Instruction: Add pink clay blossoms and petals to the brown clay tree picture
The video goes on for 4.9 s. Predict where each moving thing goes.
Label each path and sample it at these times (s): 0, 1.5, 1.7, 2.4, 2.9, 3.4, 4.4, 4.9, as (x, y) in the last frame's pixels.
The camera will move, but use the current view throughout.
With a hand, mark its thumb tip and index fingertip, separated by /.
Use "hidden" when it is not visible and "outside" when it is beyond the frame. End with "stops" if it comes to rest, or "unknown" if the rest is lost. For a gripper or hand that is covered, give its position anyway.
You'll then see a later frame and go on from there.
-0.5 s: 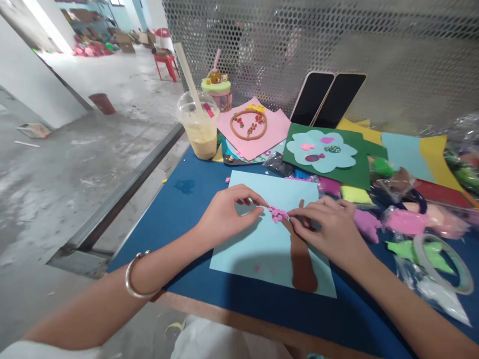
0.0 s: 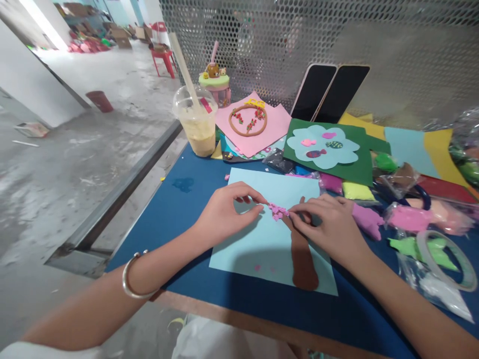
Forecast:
large pink clay lump: (367, 220) (367, 220) (367, 220) (367, 220) (367, 220) (367, 220) (359, 209) (337, 240)
left hand: (261, 207)/(267, 206) (260, 214)/(271, 209) (261, 213)/(269, 207) (272, 200)/(272, 203) (272, 203)/(272, 205) (273, 199)/(272, 204) (274, 196)/(269, 202) (306, 241)/(304, 228)
right hand: (290, 214)/(292, 220) (310, 208)/(300, 208) (335, 200)/(324, 199) (351, 195)/(347, 196) (352, 198)/(347, 198) (351, 197)/(346, 197) (345, 206)/(345, 200) (337, 239)/(323, 230)

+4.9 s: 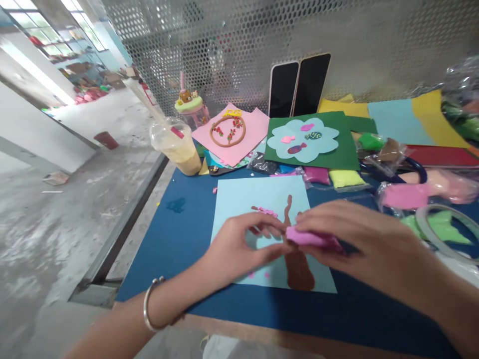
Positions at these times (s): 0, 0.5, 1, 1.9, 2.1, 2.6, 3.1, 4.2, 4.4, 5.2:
large pink clay lump: (313, 239) (305, 272) (301, 265) (350, 205) stops
small pinch of pink clay: hidden hidden hidden (265, 225) (275, 240) (284, 243) (282, 246) (323, 293) (369, 261) (382, 265)
left hand: (286, 245)/(285, 231) (295, 270)/(289, 271) (283, 259)/(279, 260) (270, 228)/(268, 232) (282, 242)/(273, 246) (286, 241)/(283, 247) (285, 246)/(279, 250) (318, 296)/(331, 303) (330, 286)/(342, 295) (345, 301)/(352, 280)
right hand: (311, 239)/(299, 232) (307, 265)/(288, 264) (294, 255)/(282, 254) (304, 234)/(294, 225) (289, 247)/(281, 235) (290, 242)/(283, 245) (285, 247)/(281, 247) (328, 288)/(324, 299) (375, 269)/(368, 270) (397, 271)/(386, 269)

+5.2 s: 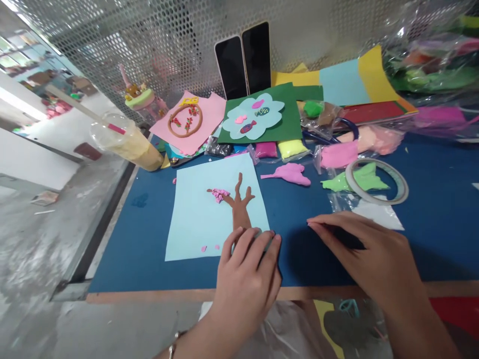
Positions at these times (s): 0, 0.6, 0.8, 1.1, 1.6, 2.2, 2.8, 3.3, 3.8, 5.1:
small pinch of pink clay: (309, 223) (307, 224) (306, 224) (308, 222) (307, 223) (307, 223) (308, 222) (309, 223) (298, 234) (282, 245)
left hand: (275, 259)/(285, 241) (293, 271)/(285, 243) (292, 275)/(287, 249) (288, 271)/(283, 244) (301, 269)/(288, 242) (288, 266)/(288, 251) (277, 247)/(279, 250) (282, 249)/(287, 245) (276, 253)/(285, 243) (270, 260)/(280, 251)
right hand: (318, 227)/(312, 226) (314, 226)/(311, 225) (315, 226)/(311, 226) (315, 226)/(312, 225) (314, 225)/(311, 224) (315, 225)/(311, 225) (315, 225)/(312, 223) (315, 226)/(313, 226) (305, 235)/(300, 233) (292, 247)/(283, 246)

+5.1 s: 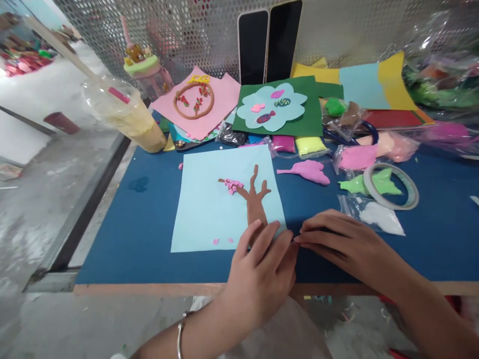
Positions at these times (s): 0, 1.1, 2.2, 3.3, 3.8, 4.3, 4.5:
small pinch of pink clay: (296, 240) (298, 239) (301, 234) (313, 220) stops
left hand: (288, 255)/(298, 246) (281, 252)/(293, 243) (286, 256)/(296, 246) (301, 259)/(303, 236) (304, 259)/(308, 247) (295, 252)/(303, 234) (297, 256)/(305, 238)
right hand: (308, 243)/(298, 241) (308, 235)/(302, 235) (309, 235)/(303, 234) (320, 220)/(318, 220) stops

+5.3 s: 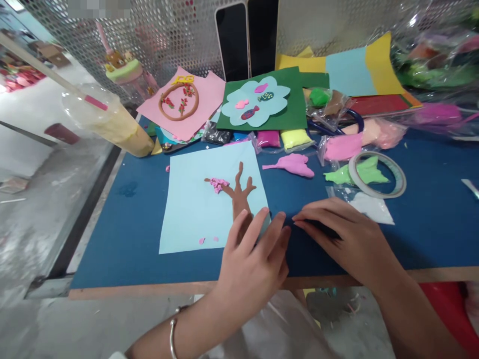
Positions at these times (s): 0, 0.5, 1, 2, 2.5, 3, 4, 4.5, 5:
small pinch of pink clay: (294, 221) (295, 222) (294, 221) (294, 223) (291, 228) (242, 277) (231, 277) (251, 262) (258, 255)
left hand: (281, 249)/(290, 232) (277, 249)/(288, 232) (275, 249)/(287, 234) (196, 268)/(210, 248) (193, 275)/(208, 264) (242, 285)/(239, 280) (226, 278)/(226, 281) (213, 271)/(215, 275) (216, 272)/(223, 270)
right hand: (301, 222)/(298, 222) (302, 222)/(298, 221) (302, 222)/(297, 221) (301, 225)/(301, 222) (294, 232)/(294, 228) (240, 276)/(249, 280) (237, 277)/(232, 280) (258, 262)/(253, 270) (264, 255)/(260, 261)

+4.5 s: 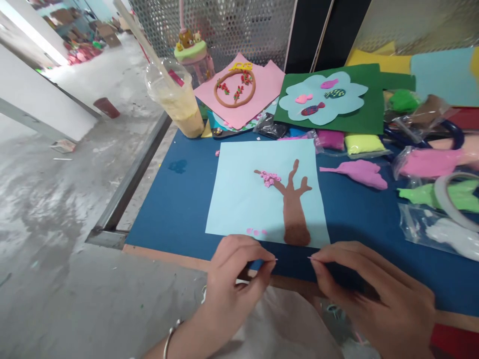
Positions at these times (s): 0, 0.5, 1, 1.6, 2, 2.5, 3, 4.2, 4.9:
left hand: (269, 257)/(274, 262) (265, 259)/(272, 259) (262, 265)/(271, 247) (270, 274)/(277, 261) (271, 282)/(275, 257) (267, 276)/(275, 262) (271, 279)/(276, 259) (262, 272)/(278, 256) (266, 269)/(275, 261)
right hand: (317, 260)/(315, 267) (325, 255)/(322, 260) (324, 255)/(324, 263) stops

